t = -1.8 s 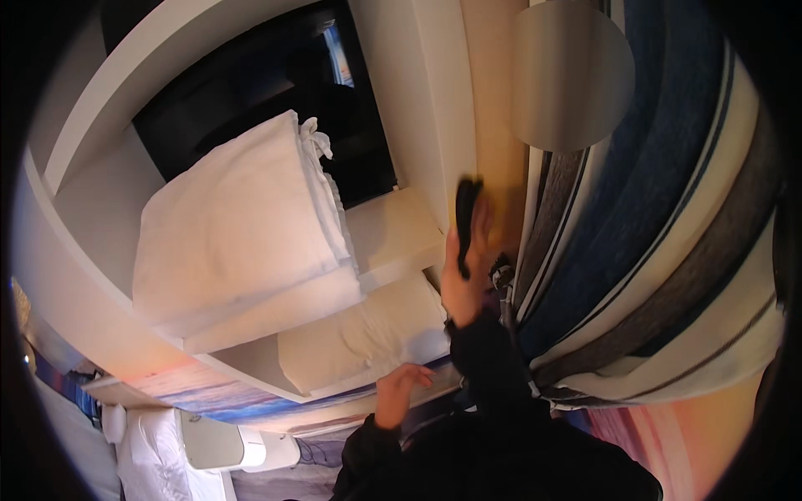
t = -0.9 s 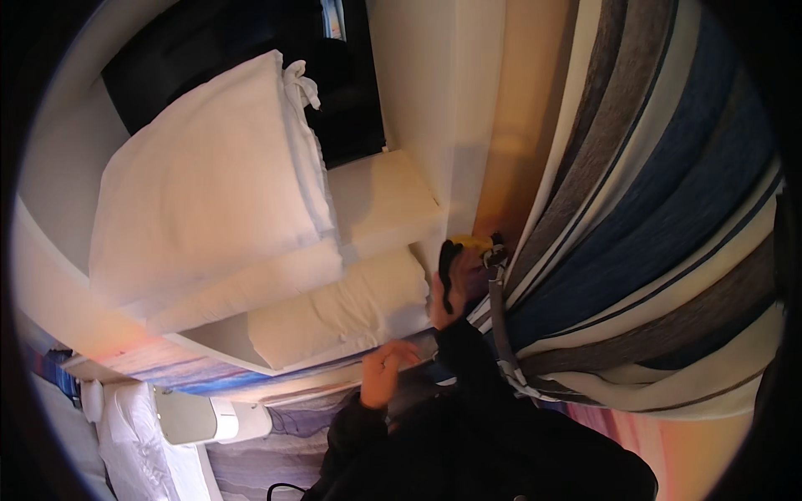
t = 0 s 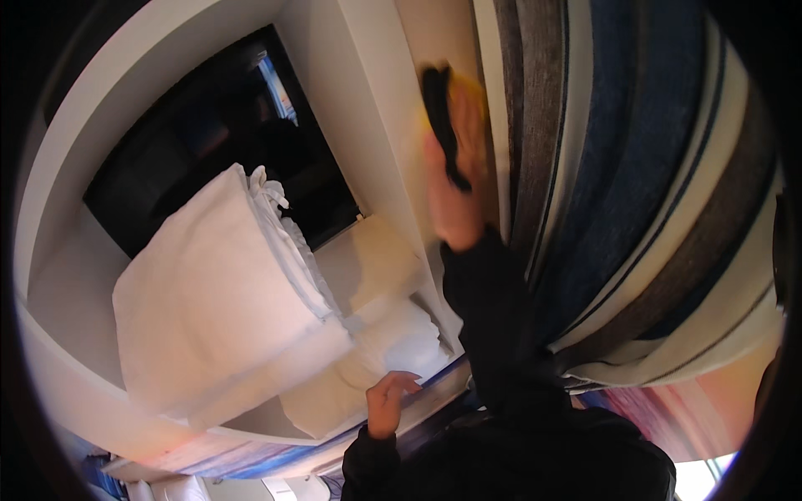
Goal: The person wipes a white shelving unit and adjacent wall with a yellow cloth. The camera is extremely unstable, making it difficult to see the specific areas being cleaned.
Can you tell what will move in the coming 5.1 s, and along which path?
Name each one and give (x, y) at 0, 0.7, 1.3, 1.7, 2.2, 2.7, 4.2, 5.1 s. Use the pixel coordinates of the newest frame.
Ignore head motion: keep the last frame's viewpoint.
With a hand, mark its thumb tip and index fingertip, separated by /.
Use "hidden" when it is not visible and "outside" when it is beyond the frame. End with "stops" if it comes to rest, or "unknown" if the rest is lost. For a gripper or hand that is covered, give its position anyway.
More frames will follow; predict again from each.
yellow cloth with black trim: (449, 110) (477, 254) (469, 240) (473, 286) (427, 309) (452, 301) (227, 406) (415, 288)
left hand: (400, 376)/(414, 378) (439, 377)/(453, 379) (404, 385)/(418, 388) (384, 394)/(400, 398) (369, 417)/(385, 422) (362, 434)/(377, 433) (268, 492)/(276, 485) (387, 436)/(396, 429)
right hand: (433, 140)/(447, 95) (456, 267)/(482, 238) (448, 260)/(470, 228) (451, 295)/(475, 274) (411, 316)/(427, 287) (450, 322)/(450, 305) (230, 426)/(218, 405) (407, 317)/(407, 288)

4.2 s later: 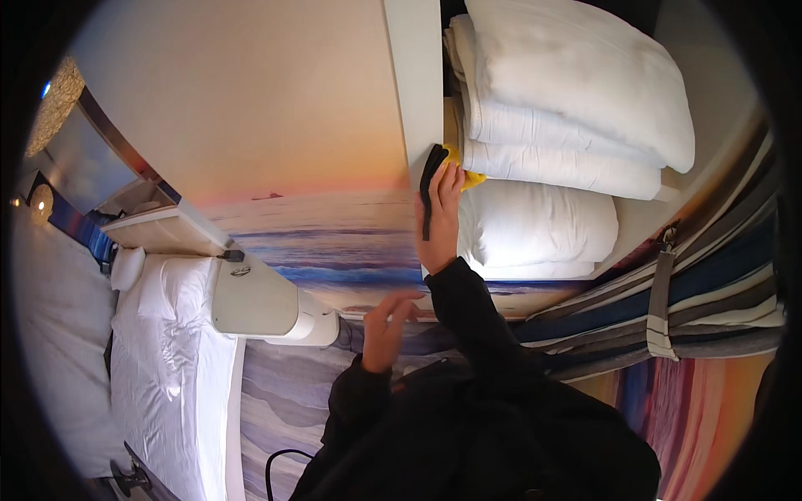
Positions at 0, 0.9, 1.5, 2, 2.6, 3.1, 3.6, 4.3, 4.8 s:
yellow cloth with black trim: (447, 173) (653, 199) (514, 190) (511, 191) (657, 194) (502, 196) (445, 176) (654, 196) (502, 196)
left hand: (405, 302)/(418, 296) (575, 295)/(578, 294) (473, 311)/(482, 306) (418, 313)/(429, 308) (588, 287)/(593, 288) (507, 292)/(508, 289) (388, 307)/(396, 303) (574, 283)/(578, 282) (495, 293)/(501, 289)
right hand: (418, 198)/(438, 164) (635, 213)/(651, 194) (489, 193)/(496, 180) (500, 204)/(512, 175) (641, 209)/(659, 189) (496, 218)/(501, 194) (442, 210)/(446, 172) (639, 211)/(657, 192) (496, 224)/(494, 191)

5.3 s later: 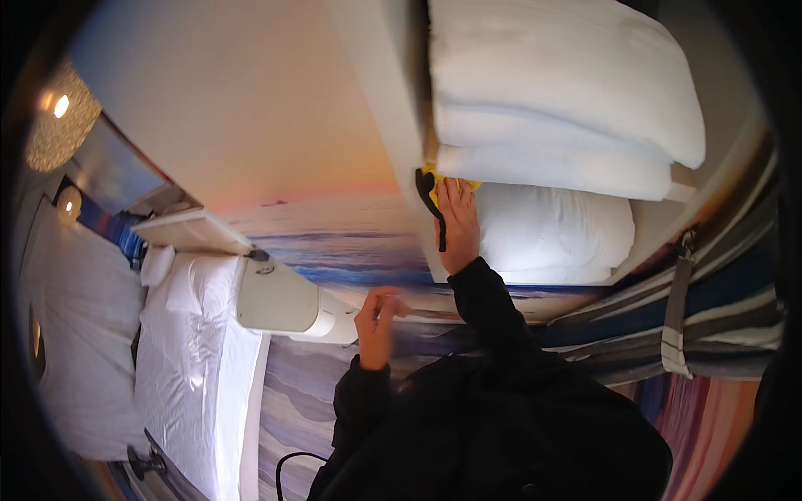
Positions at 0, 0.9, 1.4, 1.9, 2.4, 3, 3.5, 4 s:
yellow cloth with black trim: (442, 185) (629, 201) (435, 182) (614, 209) (667, 196) (438, 181) (608, 206) (630, 215)
left hand: (388, 298)/(397, 292) (561, 296)/(567, 293) (393, 304)/(402, 298) (487, 300)/(496, 299) (572, 301)/(577, 300) (379, 336)/(387, 327) (476, 309)/(485, 305) (562, 306)/(570, 301)
right hand: (440, 216)/(439, 181) (608, 212)/(621, 192) (414, 209)/(415, 181) (616, 220)/(617, 192) (650, 217)/(668, 193) (423, 201)/(434, 175) (601, 211)/(615, 191) (640, 209)/(644, 200)

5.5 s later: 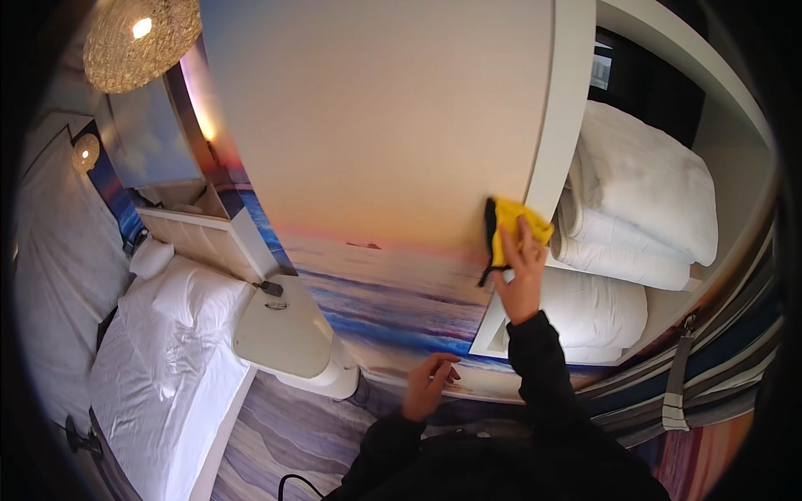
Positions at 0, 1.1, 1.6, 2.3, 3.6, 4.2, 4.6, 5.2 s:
yellow cloth with black trim: (514, 229) (500, 246) (499, 249) (536, 151) (531, 196) (521, 170) (495, 259) (530, 183)
left hand: (447, 364)/(456, 360) (469, 355)/(477, 351) (470, 351)/(478, 349) (473, 349)/(482, 348) (451, 363)/(459, 363) (438, 372)/(447, 371) (432, 372)/(440, 370) (447, 365)/(456, 363)
right hand: (506, 271)/(501, 228) (504, 283)/(492, 246) (503, 278)/(494, 248) (539, 185)/(541, 156) (520, 233)/(525, 199) (519, 213)/(520, 177) (501, 284)/(499, 260) (531, 204)/(532, 180)

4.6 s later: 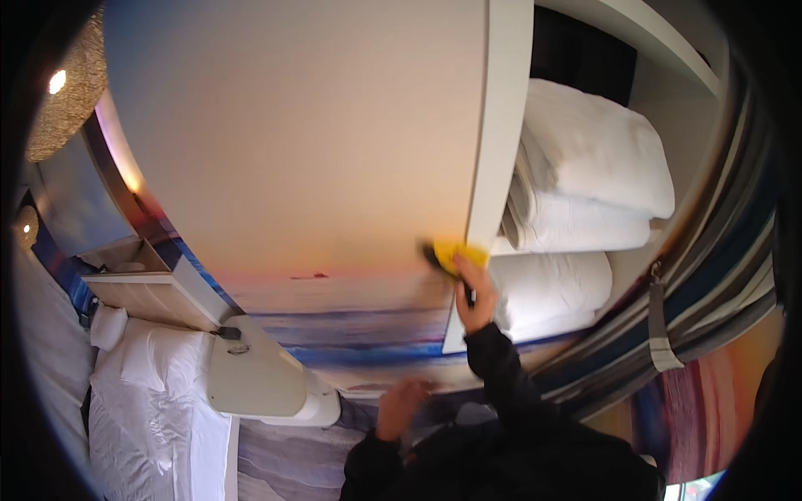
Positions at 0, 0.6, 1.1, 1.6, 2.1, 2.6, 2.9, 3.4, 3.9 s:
yellow cloth with black trim: (454, 259) (479, 177) (478, 186) (455, 200) (451, 235) (460, 316) (508, 321) (467, 332) (515, 297)
left hand: (416, 385)/(423, 381) (429, 375)/(437, 370) (423, 372)/(431, 363) (445, 393)/(441, 384) (441, 349)/(443, 340) (437, 359)/(443, 346) (418, 358)/(425, 347) (426, 365)/(433, 351) (435, 376)/(437, 361)
right hand: (464, 283)/(458, 260) (483, 198)/(480, 173) (483, 215)/(479, 192) (455, 237)/(456, 212) (457, 268)/(457, 245) (467, 325)/(468, 318) (517, 325)/(517, 317) (481, 330)/(473, 325) (520, 302)/(516, 296)

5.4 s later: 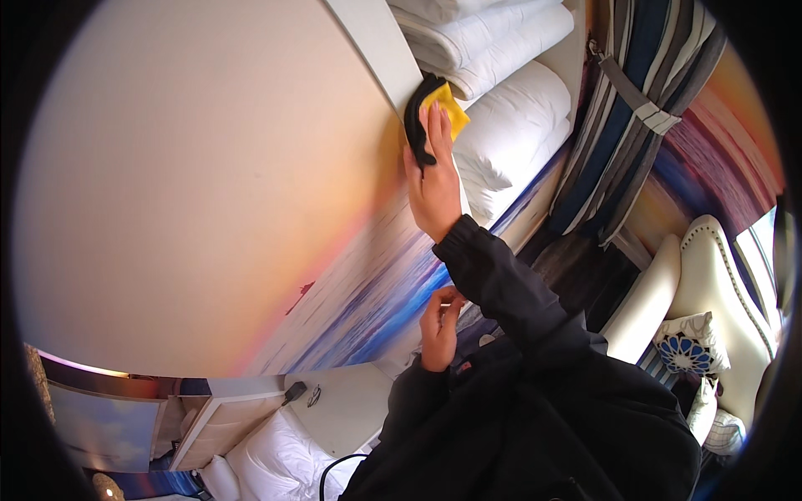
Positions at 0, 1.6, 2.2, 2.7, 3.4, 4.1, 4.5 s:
yellow cloth with black trim: (435, 115) (422, 141) (472, 207) (472, 202) (449, 155) (462, 216) (452, 200)
left hand: (455, 301)/(460, 293) (434, 313)/(441, 306) (447, 307)/(457, 303) (441, 308)/(450, 303) (439, 306)/(447, 302) (437, 302)/(446, 300) (434, 315)/(443, 312)
right hand: (405, 154)/(422, 108) (405, 178)/(412, 136) (455, 217)/(457, 196) (450, 207)/(462, 189) (429, 193)/(435, 180) (447, 226)/(458, 206) (438, 219)/(440, 200)

